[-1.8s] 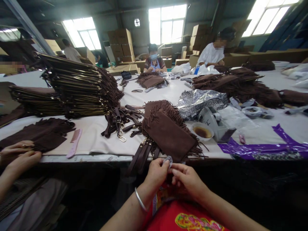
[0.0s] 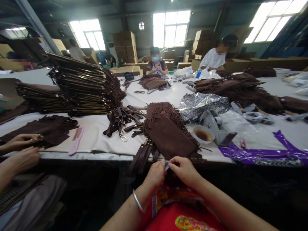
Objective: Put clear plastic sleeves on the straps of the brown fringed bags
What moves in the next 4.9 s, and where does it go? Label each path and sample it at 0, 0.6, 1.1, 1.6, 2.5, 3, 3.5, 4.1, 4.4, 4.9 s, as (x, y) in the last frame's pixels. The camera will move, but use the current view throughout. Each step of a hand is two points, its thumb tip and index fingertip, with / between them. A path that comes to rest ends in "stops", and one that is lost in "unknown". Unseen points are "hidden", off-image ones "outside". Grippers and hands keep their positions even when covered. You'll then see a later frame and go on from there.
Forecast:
left hand: (166, 158)/(167, 169) (167, 160)/(167, 170) (166, 167)/(169, 171) (166, 164)/(167, 173) (169, 164)/(166, 173) unknown
right hand: (170, 163)/(169, 167) (170, 168)/(168, 168) (168, 164)/(169, 167) (167, 166)/(170, 168) (246, 128)/(244, 127) unknown

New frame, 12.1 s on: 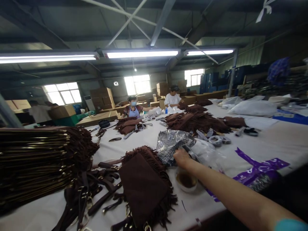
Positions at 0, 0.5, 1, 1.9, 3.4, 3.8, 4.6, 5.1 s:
clear plastic sleeve: hidden hidden (182, 209) outside outside outside outside outside
right hand: (177, 158)/(176, 159) (175, 157)/(174, 157) (175, 198)/(179, 204) outside outside outside (143, 229)/(146, 229) (144, 230)/(143, 230)

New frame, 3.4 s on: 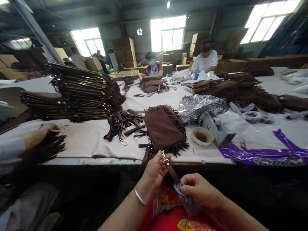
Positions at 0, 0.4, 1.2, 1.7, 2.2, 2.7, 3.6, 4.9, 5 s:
clear plastic sleeve: (188, 199) (188, 192) (176, 170) (173, 174) (170, 175) (175, 186) (173, 185) (164, 166) (163, 167)
left hand: (162, 151)/(167, 156) (164, 146)/(164, 150) (160, 147)/(163, 151) (158, 151)/(161, 152) (159, 151)/(157, 153) (168, 173)/(170, 174) (163, 156)/(166, 161) (167, 181)/(169, 182) (166, 188)/(169, 186)
right hand: (180, 189)/(182, 191) (177, 179)/(178, 183) (161, 148)/(162, 150) (162, 149)/(161, 149) (161, 148)/(161, 148) (162, 149)/(160, 150) (163, 149)/(162, 151) (162, 144)/(162, 147) (162, 144)/(162, 148)

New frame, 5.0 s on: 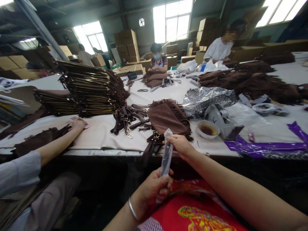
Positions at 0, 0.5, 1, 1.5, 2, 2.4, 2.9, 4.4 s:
clear plastic sleeve: (167, 158) (164, 172) (164, 161) (164, 157) (162, 160) (160, 160) (159, 181) (164, 151)
left hand: (170, 177)/(172, 175) (164, 155)/(169, 160) (170, 151)/(169, 155) (164, 150)/(166, 157) (162, 152)/(164, 161) (164, 156)/(166, 161) (163, 155)/(163, 160) (165, 154)/(165, 161)
right hand: (166, 137)/(166, 140) (166, 143)/(164, 147) (163, 143)/(165, 148) (168, 136)/(169, 142) (166, 154)/(166, 154) (163, 155)/(165, 155) (165, 156)/(164, 156) (241, 131)/(241, 136)

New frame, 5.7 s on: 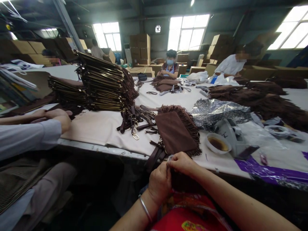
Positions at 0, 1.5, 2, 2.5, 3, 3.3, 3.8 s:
clear plastic sleeve: (170, 160) (177, 172) (177, 193) (176, 193) (178, 192) stops
left hand: (168, 168)/(170, 167) (180, 179)/(172, 163) (176, 172)/(177, 178) (174, 172)/(178, 174) (175, 170)/(174, 174) (175, 171)/(175, 175) (176, 168)/(177, 174)
right hand: (169, 164)/(172, 170) (178, 172)/(177, 176) (181, 174)/(178, 173) (180, 175)/(176, 172) (179, 174)/(176, 175) (178, 174)/(177, 178) (178, 174)/(174, 177)

